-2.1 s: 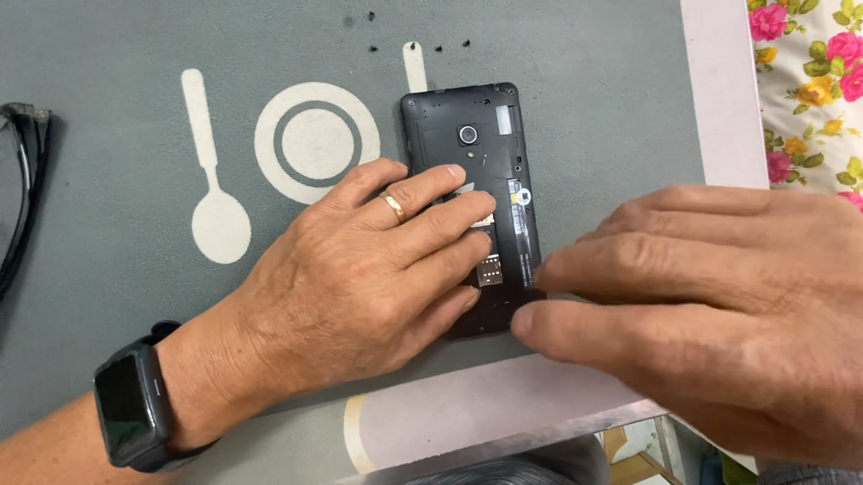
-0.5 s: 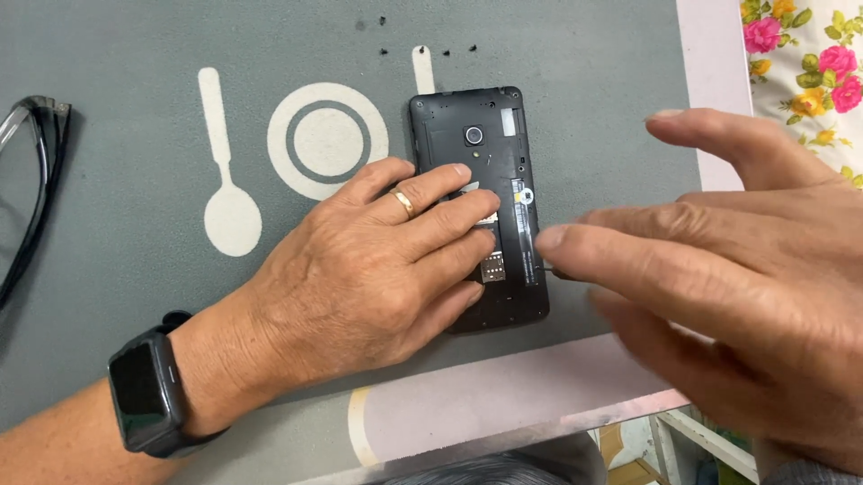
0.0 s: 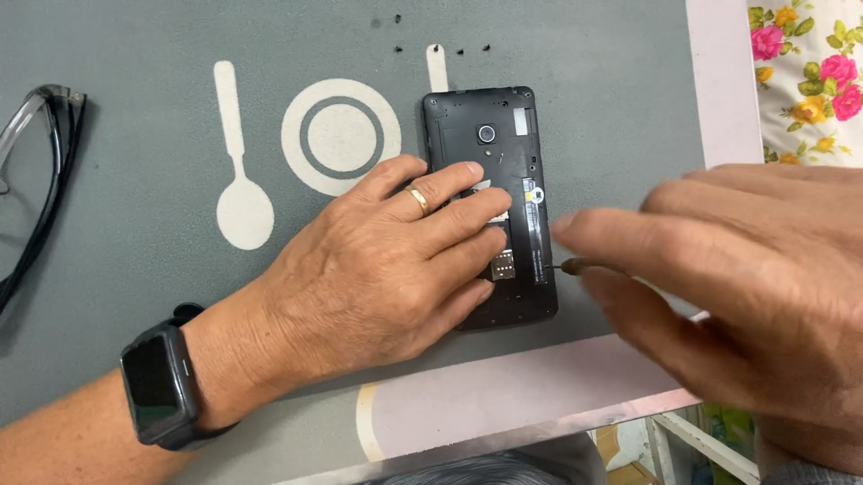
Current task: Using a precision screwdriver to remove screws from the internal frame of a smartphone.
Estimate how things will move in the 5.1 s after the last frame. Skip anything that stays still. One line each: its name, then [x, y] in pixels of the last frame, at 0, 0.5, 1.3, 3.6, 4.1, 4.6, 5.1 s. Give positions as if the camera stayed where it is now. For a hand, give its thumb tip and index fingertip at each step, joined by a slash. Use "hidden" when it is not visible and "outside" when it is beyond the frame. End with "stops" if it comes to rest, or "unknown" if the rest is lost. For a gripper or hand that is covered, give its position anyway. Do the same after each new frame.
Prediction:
brass precision screwdriver: hidden hidden [555, 273] [562, 275] [598, 295] [635, 306] [643, 295]
black smartphone: [491, 207] [492, 210] [493, 212] [494, 213] [506, 230] [502, 239] [498, 235]
left hand: [491, 275]/[489, 239] [493, 278]/[492, 238] [497, 278]/[491, 240] [494, 280]/[494, 242] [496, 280]/[502, 257] [487, 288]/[503, 261] [486, 288]/[489, 262]

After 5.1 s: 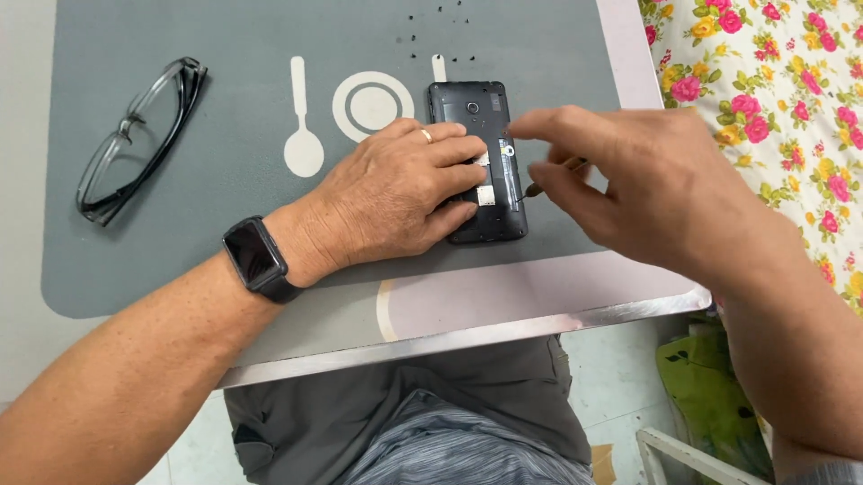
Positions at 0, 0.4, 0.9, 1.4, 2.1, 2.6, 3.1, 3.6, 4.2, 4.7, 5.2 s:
brass precision screwdriver: [566, 168] [565, 170] [567, 168] [563, 163] [565, 168] [564, 165] [572, 165] [568, 170] [570, 168] [570, 168] [536, 182]
right hand: [544, 164]/[519, 131] [530, 164]/[521, 129] [564, 158]/[522, 128] [547, 159]/[518, 127] [555, 175]/[522, 126] [559, 172]/[521, 126] [540, 166]/[527, 129] [549, 155]/[531, 135] [551, 157]/[532, 134] [544, 158]/[532, 137] [540, 168]/[525, 134]

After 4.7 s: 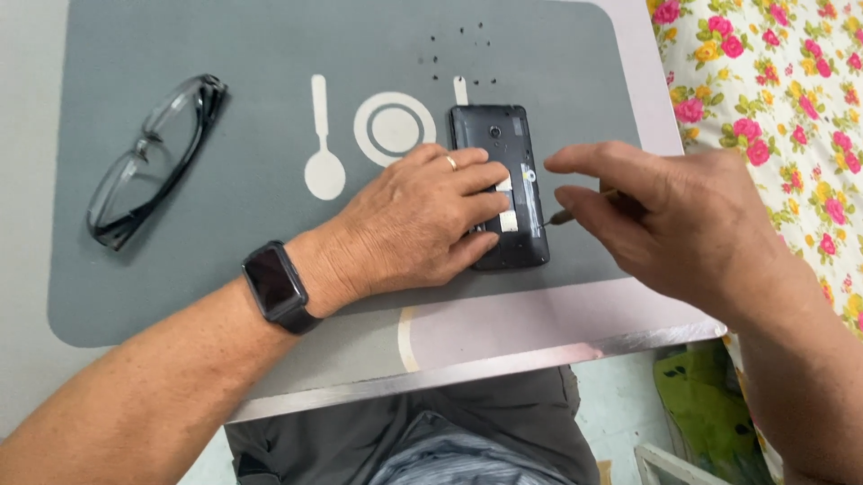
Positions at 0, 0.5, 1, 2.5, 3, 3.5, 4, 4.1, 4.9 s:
brass precision screwdriver: [599, 201] [565, 214] [560, 212] [551, 12] [552, 12] [605, 94] [590, 105] stops
tiny black screw: [480, 24] [480, 24] [480, 24] [480, 24] [481, 22] [535, 95] [521, 113] [519, 115] [512, 117]
right hand: [571, 189]/[560, 168] [569, 200]/[555, 166] [566, 202]/[550, 162] outside outside [615, 86]/[627, 42] [596, 96]/[608, 52] [594, 97]/[606, 52] [587, 97]/[601, 51]

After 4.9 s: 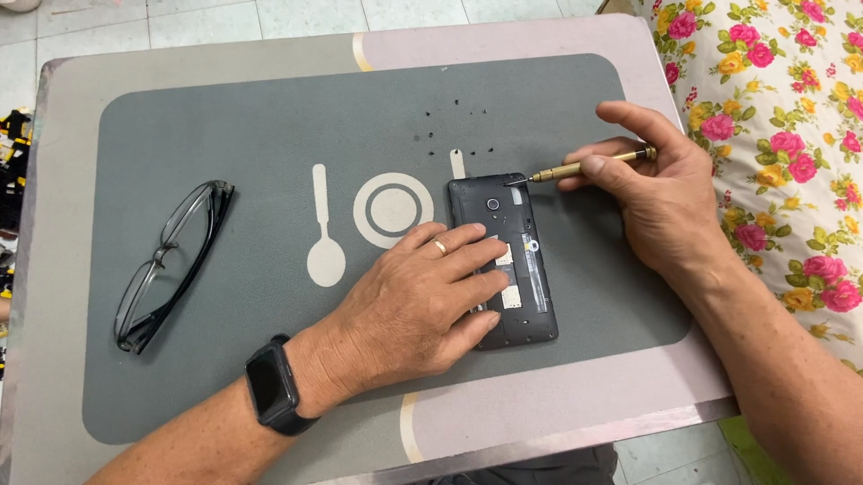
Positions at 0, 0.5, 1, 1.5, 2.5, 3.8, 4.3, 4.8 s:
brass precision screwdriver: [583, 167] [587, 170] [597, 141] [584, 147] [583, 150] [538, 143] [536, 146] [535, 135]
tiny black screw: [508, 185] [511, 187] [519, 167] [505, 183] [506, 184] [503, 184] hidden hidden
left hand: [493, 313]/[502, 283] [493, 315]/[503, 283] [494, 311]/[501, 283] [493, 310]/[500, 283] [494, 312]/[499, 283] [492, 311]/[501, 283] [492, 306]/[503, 277] [514, 243]/[493, 186]
right hand: [585, 160]/[596, 109] [589, 167]/[604, 107] [591, 132]/[604, 66] [566, 137]/[575, 79] [562, 141]/[560, 90] [524, 124]/[497, 81] [517, 123]/[504, 84] [552, 131]/[500, 77]

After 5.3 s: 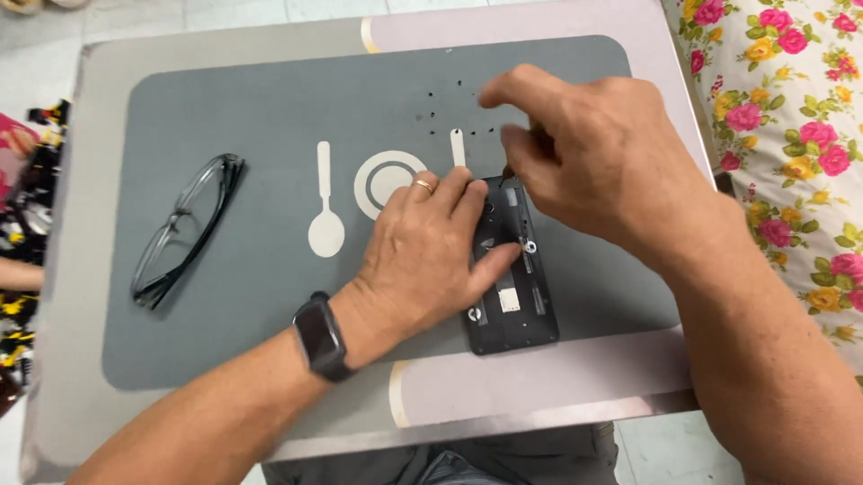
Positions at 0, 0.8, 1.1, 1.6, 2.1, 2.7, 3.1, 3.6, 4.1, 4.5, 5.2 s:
left hand: [514, 248]/[476, 191] [503, 247]/[463, 188] stops
right hand: [522, 126]/[494, 100] [506, 123]/[490, 80] [528, 127]/[482, 80] [518, 127]/[471, 89] [525, 126]/[486, 86] [517, 111]/[502, 81] [521, 138]/[474, 93] [522, 141]/[479, 96] [519, 124]/[490, 92] stops

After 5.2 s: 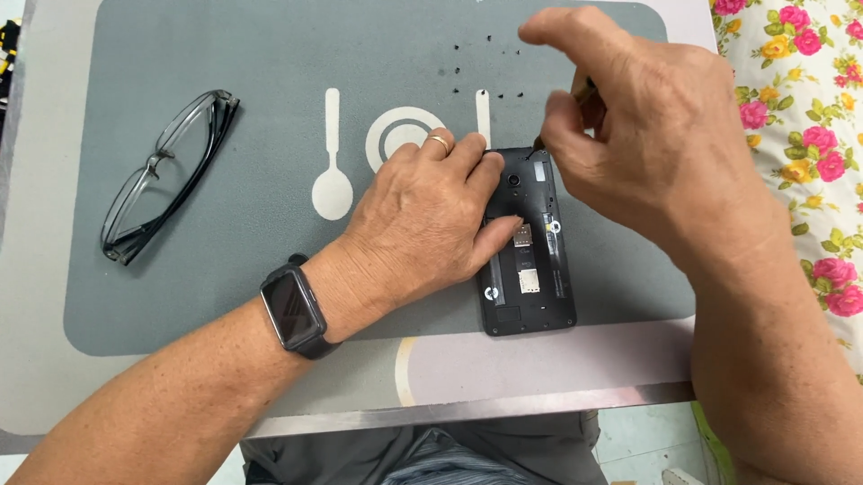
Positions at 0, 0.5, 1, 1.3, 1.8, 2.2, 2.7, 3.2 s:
right hand: [579, 91]/[533, 41] [582, 99]/[535, 37] [561, 86]/[542, 34] [576, 126]/[510, 59] [584, 107]/[534, 51] [577, 100]/[542, 39] [579, 93]/[531, 26] [577, 96]/[541, 44]

